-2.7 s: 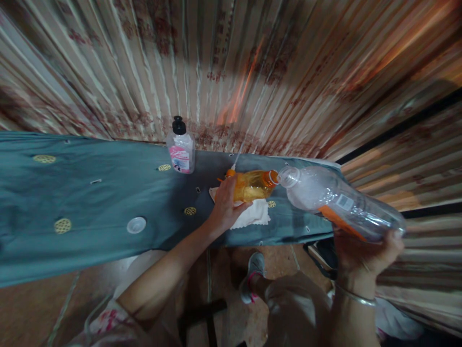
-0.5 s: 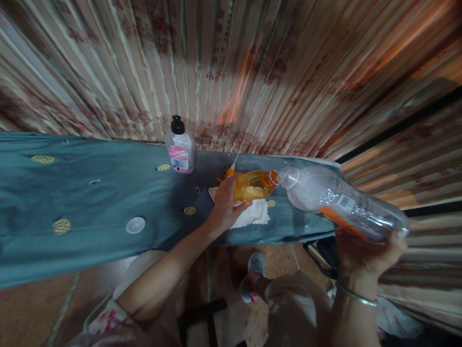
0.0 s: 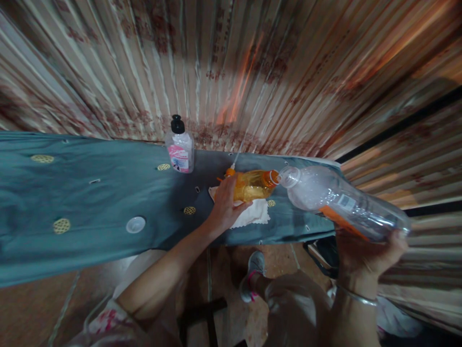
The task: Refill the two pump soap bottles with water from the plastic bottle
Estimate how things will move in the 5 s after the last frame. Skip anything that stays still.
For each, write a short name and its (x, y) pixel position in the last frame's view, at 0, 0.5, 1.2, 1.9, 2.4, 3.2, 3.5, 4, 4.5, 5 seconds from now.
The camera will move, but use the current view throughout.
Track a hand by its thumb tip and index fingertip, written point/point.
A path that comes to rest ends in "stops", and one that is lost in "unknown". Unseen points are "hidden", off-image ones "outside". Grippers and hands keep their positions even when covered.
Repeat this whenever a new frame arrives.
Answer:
right hand: (398, 228)/(376, 208) (398, 228)/(379, 207) (399, 229)/(380, 208) (399, 230)/(382, 207) (401, 230)/(384, 208) (400, 230)/(381, 208) (401, 230)/(381, 208) (401, 230)/(383, 209) (400, 230)/(388, 206) (403, 230)/(385, 205)

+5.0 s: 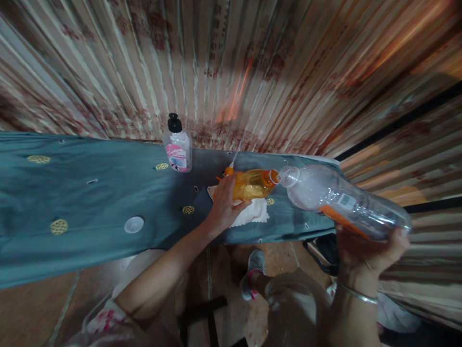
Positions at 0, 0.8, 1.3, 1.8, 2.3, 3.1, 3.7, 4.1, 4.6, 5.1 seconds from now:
large clear plastic bottle with orange label: (344, 201) (339, 200) (344, 200) (340, 198) (335, 196) (340, 197) (343, 199) stops
right hand: (402, 227)/(384, 203) (386, 230)/(374, 209) (375, 231)/(376, 211) (376, 226)/(371, 206) (382, 223)/(369, 200) (389, 226)/(373, 203) (394, 229)/(377, 204) stops

